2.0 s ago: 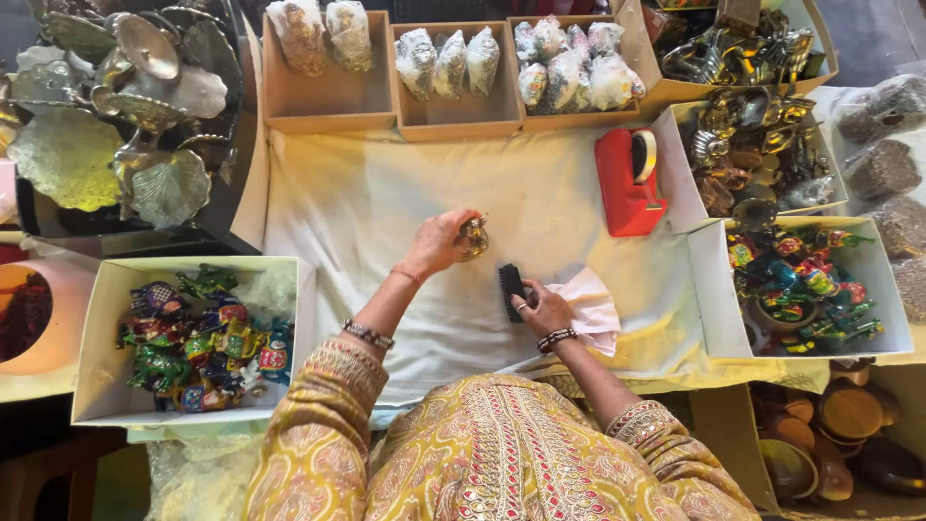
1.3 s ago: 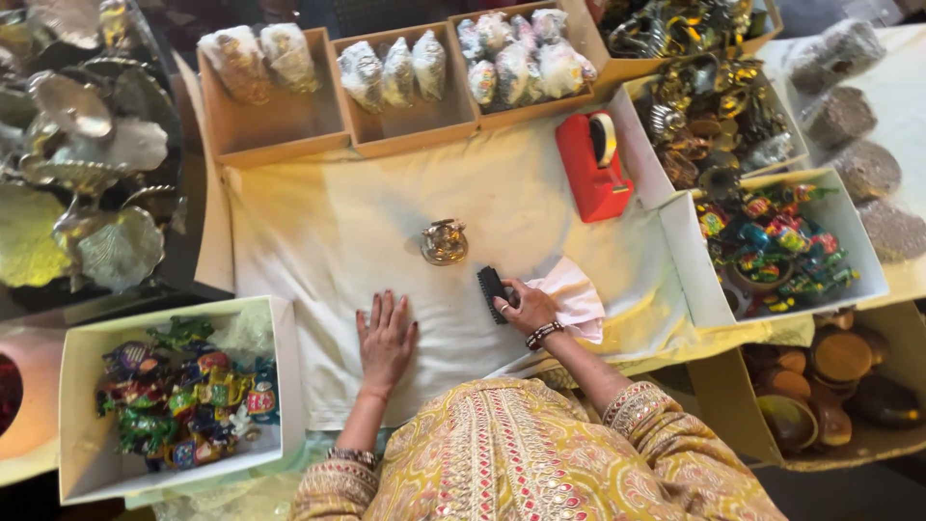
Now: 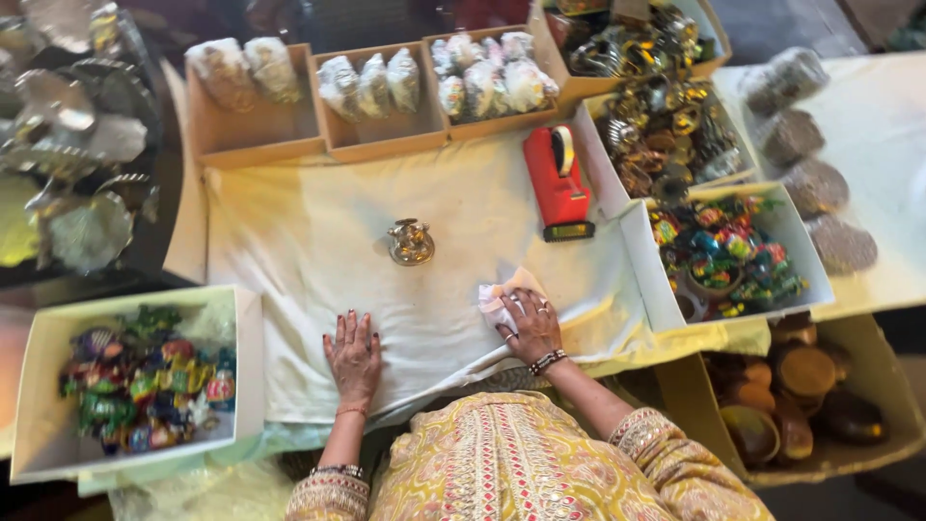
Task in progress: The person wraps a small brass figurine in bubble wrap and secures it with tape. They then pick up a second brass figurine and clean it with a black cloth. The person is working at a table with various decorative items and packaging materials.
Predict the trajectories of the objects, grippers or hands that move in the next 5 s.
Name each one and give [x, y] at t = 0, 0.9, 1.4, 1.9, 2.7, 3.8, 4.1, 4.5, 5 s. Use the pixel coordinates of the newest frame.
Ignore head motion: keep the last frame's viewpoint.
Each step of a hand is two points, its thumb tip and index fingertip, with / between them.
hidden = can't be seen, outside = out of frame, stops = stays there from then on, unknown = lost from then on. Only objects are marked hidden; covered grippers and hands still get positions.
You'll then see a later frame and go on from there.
pale pink cloth: [506, 295] [479, 313] [450, 349] [438, 424] stops
clear bubble wrap sheet: hidden hidden hidden hidden [299, 450] [363, 410] [360, 424] [198, 491] [275, 497]
left hand: [375, 336]/[366, 314] [397, 369]/[381, 348] [363, 442]/[343, 432] [296, 491]/[282, 518] [306, 451]/[292, 447] [262, 485]/[252, 490] [281, 482]/[278, 475] [334, 500]/[327, 493] outside/[349, 516]
right hand: [500, 328]/[504, 296] [497, 319]/[498, 283] [513, 293]/[514, 265] [509, 256]/[516, 232] [334, 417]/[332, 403] [367, 367]/[369, 371] [359, 393]/[366, 389] [237, 449]/[218, 453] [287, 471]/[252, 462]

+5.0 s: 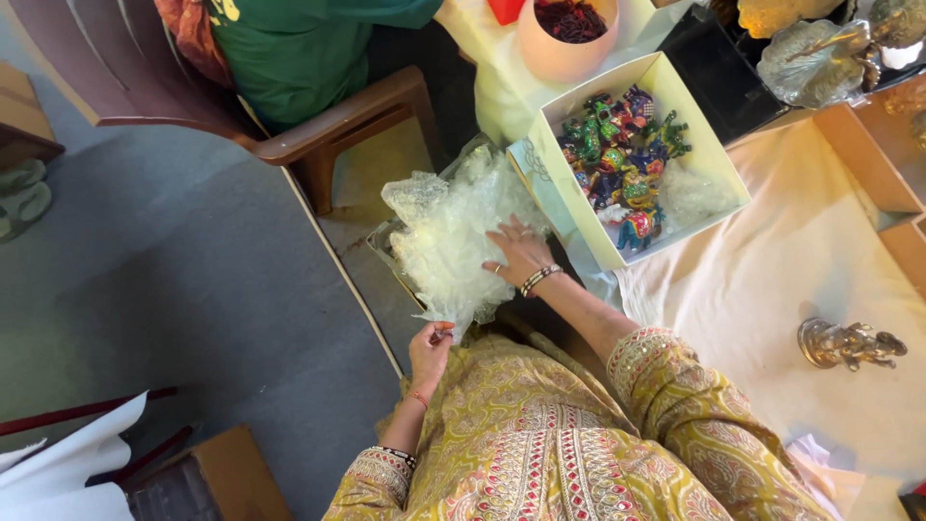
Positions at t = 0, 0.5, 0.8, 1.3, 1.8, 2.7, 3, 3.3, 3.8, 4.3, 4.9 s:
clear bubble wrap sheet: [460, 260] [459, 262] [455, 260] [490, 252] [497, 305] [548, 347] [556, 339] [569, 354] [580, 380] [633, 375] [663, 397]
left hand: [447, 336]/[451, 326] [450, 333]/[455, 323] [386, 318]/[387, 310] [441, 259]/[440, 218] [452, 251]/[456, 247] [509, 293]/[514, 287] [519, 290]/[535, 307] [484, 244]/[487, 235] [484, 232]/[475, 211] [609, 316]/[619, 312] [690, 319]/[690, 336]
right hand: [489, 264]/[488, 233] [489, 278]/[495, 264] [547, 241]/[533, 242] [520, 278]/[509, 276] [535, 342]/[523, 338] [641, 378]/[619, 377] [652, 374]/[635, 377] [645, 379]/[639, 387] [662, 406]/[654, 414] [687, 419]/[700, 396] [690, 456]/[692, 441]

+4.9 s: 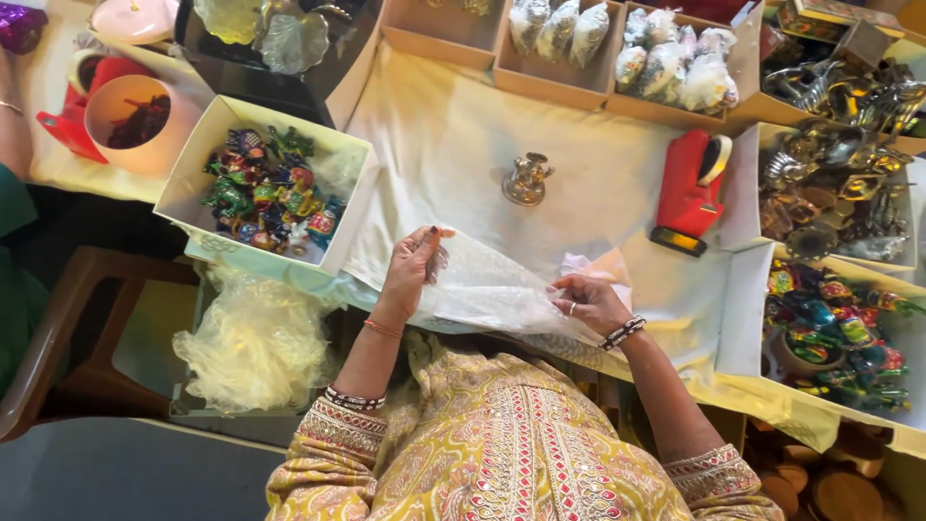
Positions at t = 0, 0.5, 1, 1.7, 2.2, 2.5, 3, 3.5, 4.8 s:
clear bubble wrap sheet: [492, 289] [487, 281] [527, 264] [543, 297] [534, 268] [520, 265] [525, 259] [535, 266] [525, 248]
left hand: [437, 231]/[454, 239] [558, 307]/[558, 300] [512, 298]/[499, 300] [555, 266]/[557, 257] [523, 246]/[525, 238] [509, 231]/[504, 234] [522, 238]/[523, 239] [522, 226]/[511, 218] [508, 242]/[503, 179]
right hand: [554, 302]/[549, 289] [563, 271]/[543, 258] [604, 257]/[599, 254] [575, 271]/[566, 247] [565, 232]/[555, 234] [559, 232]/[549, 234] [542, 251]/[537, 239] [561, 245]/[558, 236] [594, 214]/[579, 220]

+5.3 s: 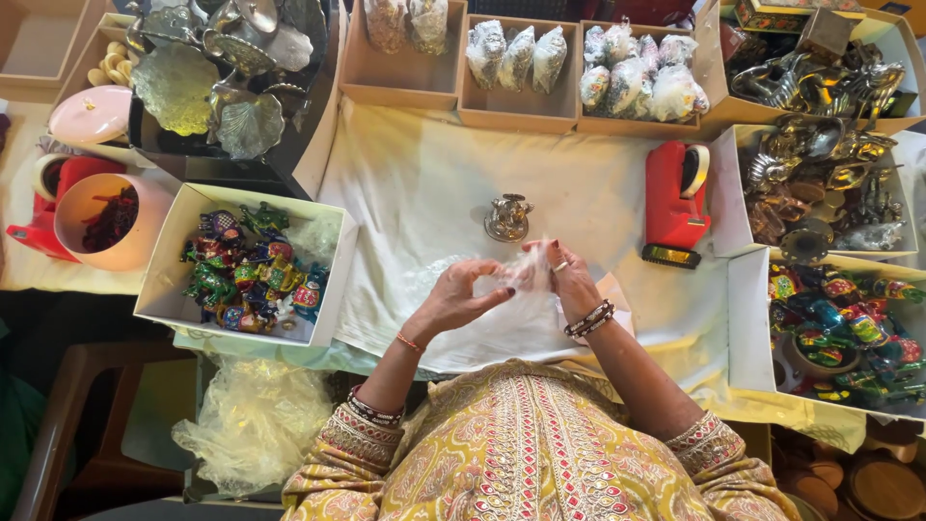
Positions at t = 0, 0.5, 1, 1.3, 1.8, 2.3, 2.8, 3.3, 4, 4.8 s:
pale pink cloth: [611, 301] [611, 301] [609, 303] [638, 301] [648, 286] stops
clear bubble wrap sheet: [499, 289] [490, 295] [414, 264] [413, 250] [476, 297] [476, 291] [502, 264] [377, 217] [461, 279] [445, 280]
left hand: [512, 293]/[506, 273] [480, 257]/[471, 263] [431, 239]/[424, 251] [438, 250]/[433, 255] [495, 274]/[503, 276] [460, 256]/[473, 257] [456, 261]/[462, 255] [412, 222]/[408, 217] [516, 325]/[516, 301] [491, 345]/[490, 302]
right hand: [549, 245]/[527, 249] [536, 262]/[533, 247] [547, 316]/[545, 285] [639, 312]/[633, 291] [519, 295]/[507, 279] [527, 266]/[514, 260] [559, 238]/[563, 235] [553, 272]/[556, 268] [581, 289]/[586, 274] [520, 279]/[522, 253]

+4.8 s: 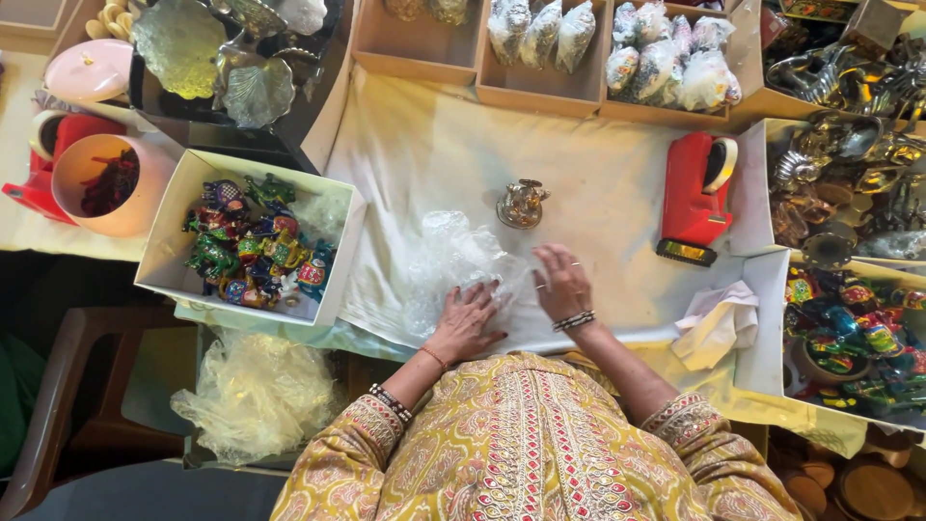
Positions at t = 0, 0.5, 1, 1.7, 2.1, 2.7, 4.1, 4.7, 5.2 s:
small brass figurine: [521, 203] [521, 203] [521, 203] [521, 203] [521, 203] [521, 203] [521, 203] [529, 207] [586, 226]
clear bubble wrap sheet: [460, 269] [494, 269] [498, 268] [490, 271] [492, 274] [490, 271] [491, 270] [477, 265] [478, 273]
left hand: [504, 338]/[505, 295] [519, 346]/[529, 310] [521, 341]/[527, 303] [522, 353]/[526, 315] [495, 332]/[503, 298] [515, 313]/[508, 310] [510, 307]/[516, 268] [506, 304]/[506, 273] [501, 304]/[509, 261]
right hand: [538, 273]/[542, 247] [531, 293]/[523, 270] [562, 256]/[567, 256] [526, 282]/[522, 268] [532, 317]/[534, 273] [535, 325]/[525, 262] [542, 282]/[548, 264] [526, 207]/[538, 184] [585, 223]/[604, 205]

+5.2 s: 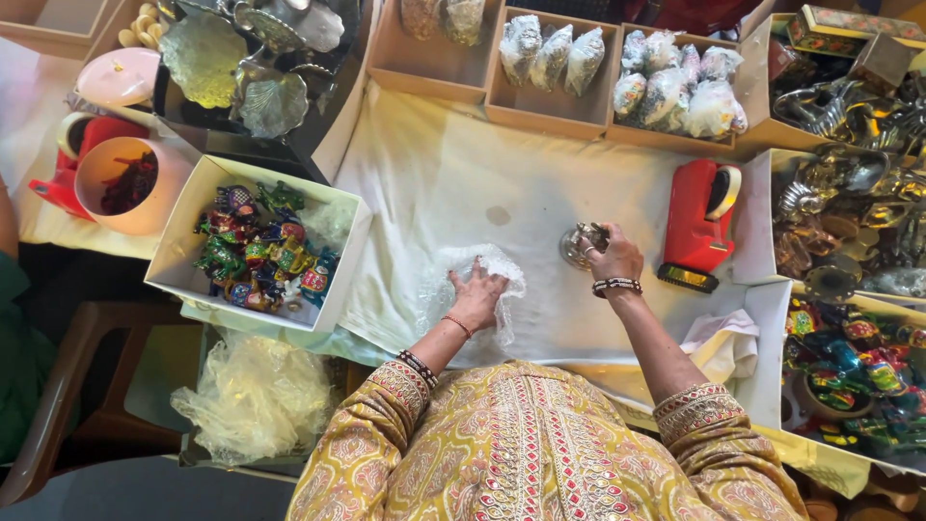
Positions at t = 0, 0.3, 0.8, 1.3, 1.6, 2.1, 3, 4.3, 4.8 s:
clear bubble wrap sheet: [475, 287] [474, 288] [487, 280] [492, 283] [490, 287] [488, 301] [484, 282] [479, 281] [488, 279]
left hand: [496, 318]/[506, 276] [489, 322]/[509, 271] [496, 329]/[506, 271] [520, 333]/[531, 295] [518, 345]/[534, 307] [517, 350]/[533, 306] [513, 315]/[527, 302] [452, 262]/[480, 235] [454, 288]/[408, 249]
right hand: [582, 242]/[601, 225] [583, 233]/[610, 205] [515, 309]/[520, 285] [536, 327]/[539, 289] [585, 252]/[591, 233] [584, 247]/[607, 230] [550, 271]/[558, 257] [531, 289]/[528, 282] [539, 291]/[552, 285]

